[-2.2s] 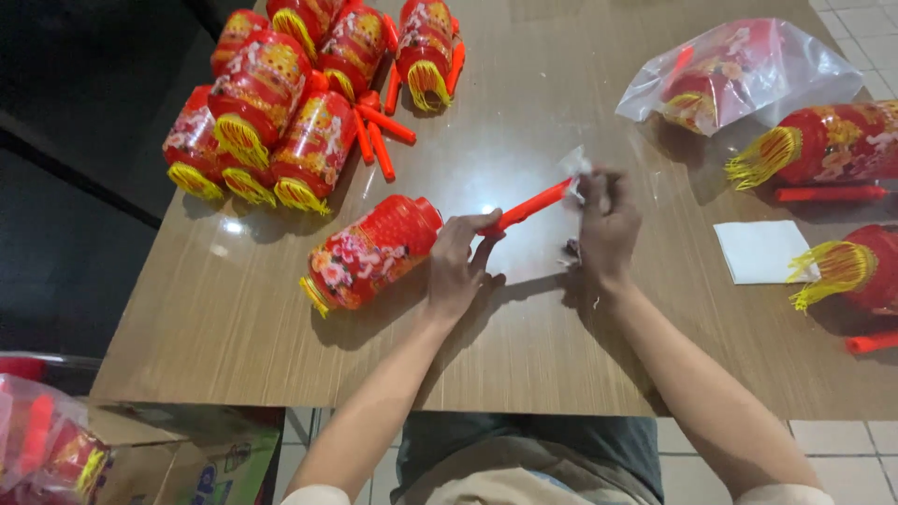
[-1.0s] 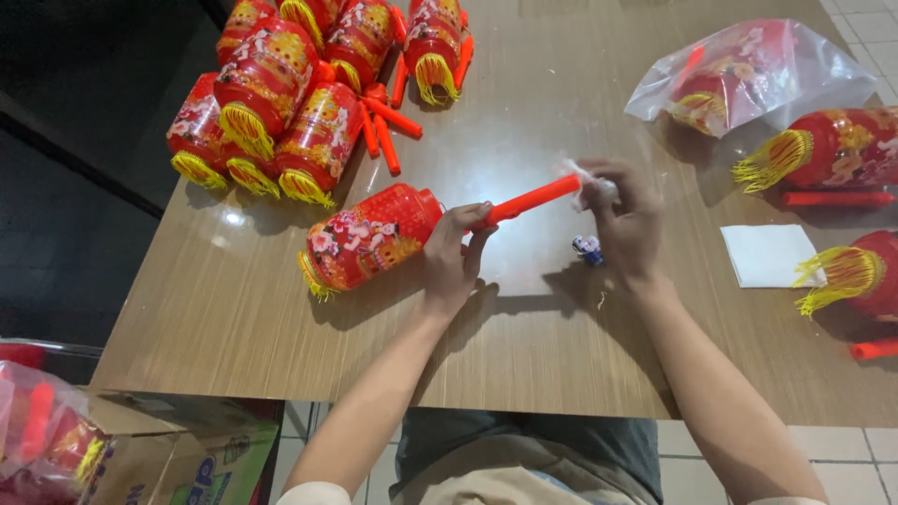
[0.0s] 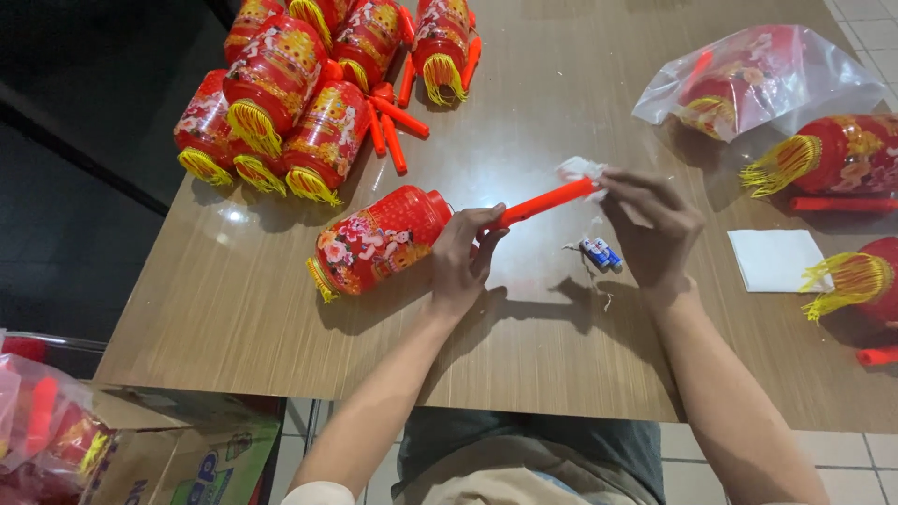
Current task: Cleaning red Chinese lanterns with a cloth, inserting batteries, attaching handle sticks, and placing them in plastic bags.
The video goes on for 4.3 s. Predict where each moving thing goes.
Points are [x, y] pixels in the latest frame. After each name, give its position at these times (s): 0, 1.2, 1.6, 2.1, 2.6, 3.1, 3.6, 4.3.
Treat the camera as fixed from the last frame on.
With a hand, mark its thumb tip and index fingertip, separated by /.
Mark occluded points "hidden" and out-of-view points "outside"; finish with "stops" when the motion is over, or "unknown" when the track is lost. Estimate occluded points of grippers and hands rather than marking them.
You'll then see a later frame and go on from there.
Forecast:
red handle stick: [544, 202] [541, 219] [542, 211] [539, 235] [550, 224] [553, 222] [539, 227] [539, 215]
crumpled white tissue: [582, 175] [563, 212] [611, 166] [515, 225] [572, 213] [578, 207] [569, 219] [601, 200]
right hand: [601, 188]/[597, 180] [558, 233]/[574, 208] [658, 209]/[638, 163] [529, 240]/[520, 225] [558, 234]/[577, 210] [566, 229]/[583, 205] [572, 230]/[576, 214] [589, 207]/[605, 203]

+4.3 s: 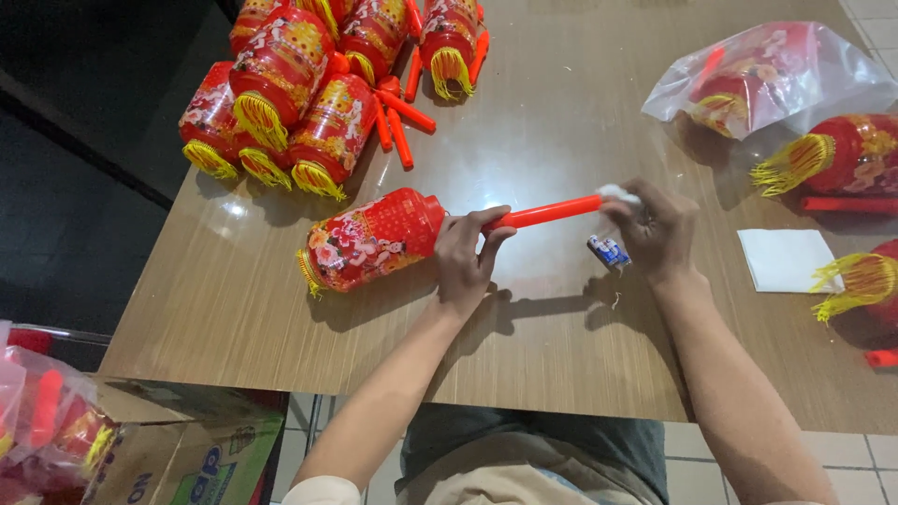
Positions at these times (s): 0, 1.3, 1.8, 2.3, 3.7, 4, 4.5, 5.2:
red handle stick: [550, 212] [551, 235] [555, 226] [550, 233] [585, 203] [530, 241] [519, 227] [530, 239]
crumpled white tissue: [617, 198] [645, 218] stops
blue and white battery: [615, 250] [615, 250] [615, 250] hidden hidden hidden [614, 248] [580, 220]
left hand: [516, 231]/[507, 209] [521, 243]/[513, 234] [524, 243]/[511, 230] [527, 245]/[511, 234] [527, 240]/[512, 232] [527, 234]/[542, 214] [519, 232]/[524, 226] [537, 249]/[539, 227]
right hand: [601, 205]/[617, 201] [560, 241]/[559, 231] [553, 255]/[558, 208] [562, 233]/[555, 224] [573, 219]/[596, 190] [543, 259]/[534, 246] [609, 278]/[591, 237] [561, 245]/[598, 213]

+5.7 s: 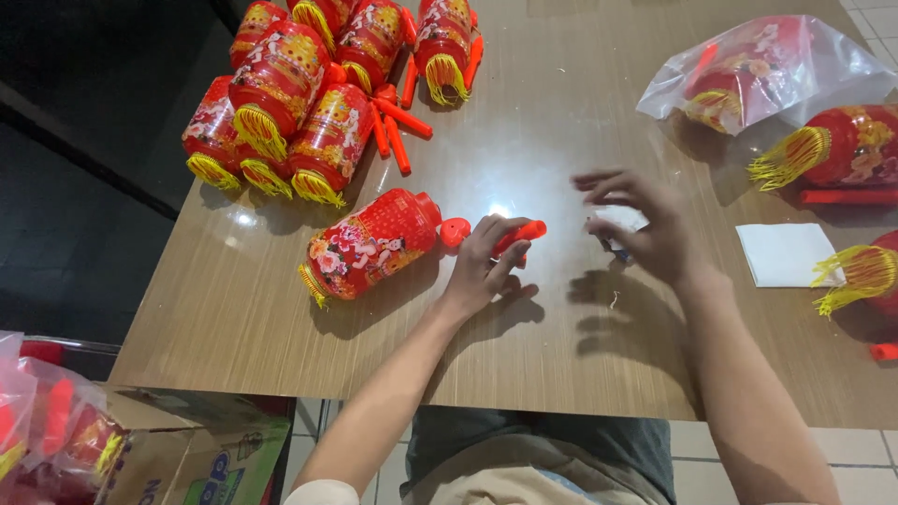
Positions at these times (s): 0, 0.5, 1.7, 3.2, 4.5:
red handle stick: [521, 234] [516, 233] [522, 241] [557, 229] [538, 234]
blue and white battery: [617, 252] [617, 252] [557, 221] hidden hidden
left hand: [528, 248]/[532, 228] [519, 240]/[525, 226] [533, 252]/[532, 231] [514, 235]/[513, 213] [514, 246]/[523, 224]
right hand: [577, 229]/[587, 202] [615, 233]/[615, 226] [566, 224]/[575, 212] [546, 239]/[548, 208] [546, 233]/[545, 212]

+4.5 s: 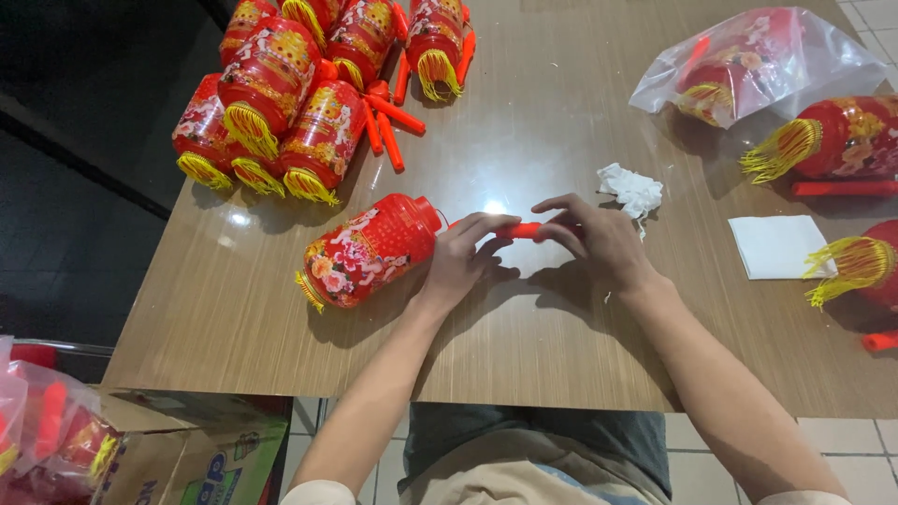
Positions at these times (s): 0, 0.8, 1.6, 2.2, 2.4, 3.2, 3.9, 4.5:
red lantern with yellow tassel: [369, 250] [369, 250] [369, 250] [369, 250] [369, 250] [369, 250] [369, 250] [440, 210]
red handle stick: [533, 230] [541, 229] [545, 228] [546, 226] [540, 228] [541, 234] [528, 240] [626, 162]
left hand: [509, 242]/[518, 220] [512, 235]/[518, 216] [512, 234]/[516, 214] [511, 233]/[514, 213] [511, 236]/[518, 213] [512, 243]/[518, 224] [520, 251]/[521, 214] [468, 221]/[432, 153]
right hand: [541, 229]/[540, 207] [533, 247]/[545, 211] [542, 234]/[546, 213] [546, 240]/[550, 213] [547, 230]/[549, 230] [547, 236]/[548, 234] [535, 240]/[521, 248] [631, 166]/[598, 150]

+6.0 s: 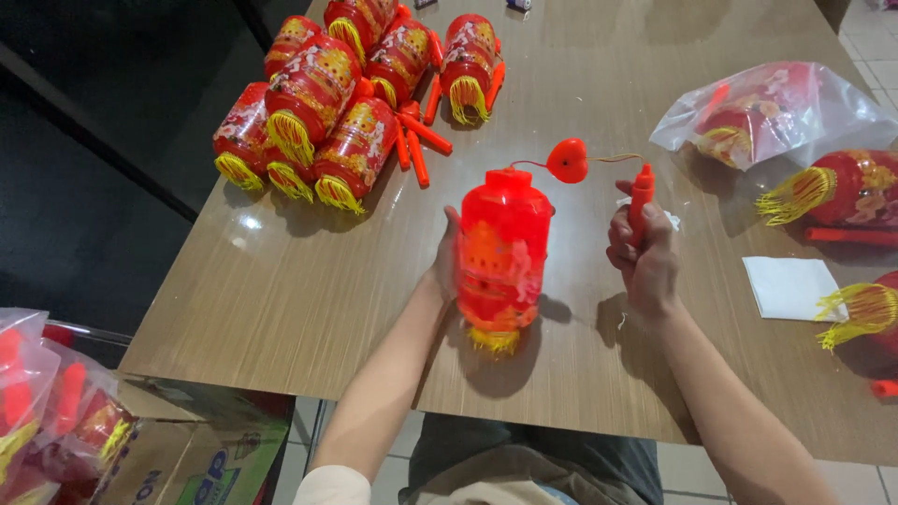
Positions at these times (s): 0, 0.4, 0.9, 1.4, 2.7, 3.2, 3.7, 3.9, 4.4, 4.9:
red lantern with yellow tassel: [502, 257] [504, 196] [488, 205] [544, 200] [518, 154] [488, 143] [488, 153] stops
red handle stick: [641, 205] [667, 212] [586, 236] [574, 238] [531, 278] [530, 282] [528, 290] [528, 291] [528, 290] [535, 280]
left hand: [503, 253]/[483, 175] [523, 234]/[481, 171] [488, 256]/[486, 251] [535, 250]/[540, 228] [493, 202]/[472, 184] [486, 193]/[479, 166] [500, 204]/[492, 171] [502, 207]/[496, 172] [504, 208]/[496, 172] [500, 205]/[482, 179]
right hand: [649, 205]/[621, 186] [678, 215]/[651, 187] [589, 254]/[576, 222] [573, 252]/[564, 222] [521, 272]/[502, 254] [519, 271]/[498, 257] [521, 272]/[497, 262] [520, 273]/[497, 263] [521, 273]/[497, 263] [530, 263]/[506, 255]

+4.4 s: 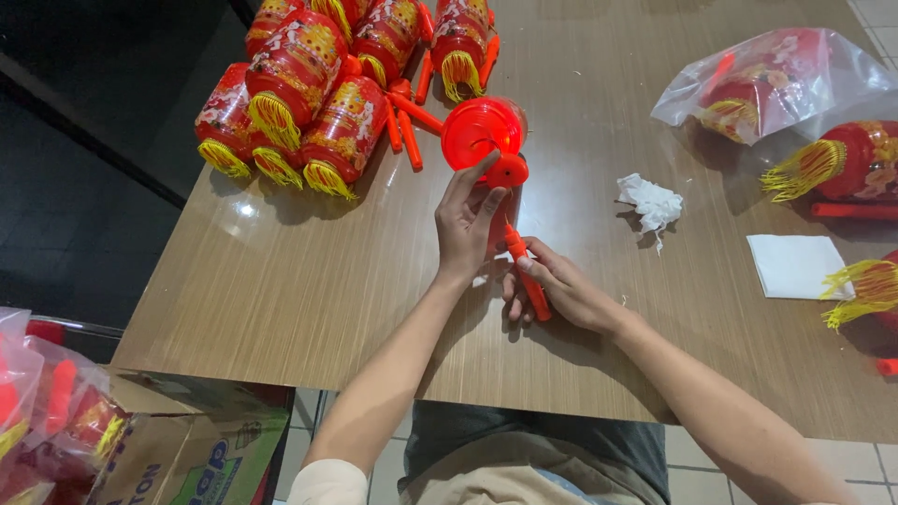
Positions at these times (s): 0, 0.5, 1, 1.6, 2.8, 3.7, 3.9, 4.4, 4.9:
red lantern with yellow tassel: [484, 135] [480, 134] [482, 132] [483, 133] [464, 142] [501, 158] stops
red handle stick: [528, 275] [535, 264] [533, 262] [533, 255] [573, 212] [560, 239] [560, 238] [561, 231] [567, 228]
left hand: [501, 190]/[492, 152] [497, 187]/[478, 159] [494, 184]/[479, 156] [497, 186]/[481, 158] [498, 196]/[481, 166] [549, 248]/[550, 231] [545, 245]/[548, 231] [541, 237]/[537, 227] [541, 235]/[535, 223]
right hand: [520, 258]/[496, 247] [529, 247]/[504, 238] [529, 248]/[505, 237] [531, 246]/[506, 235] [567, 226]/[573, 192] [569, 228]/[559, 236] [568, 228]/[557, 237] [554, 235]/[559, 217] [548, 248]/[559, 204]

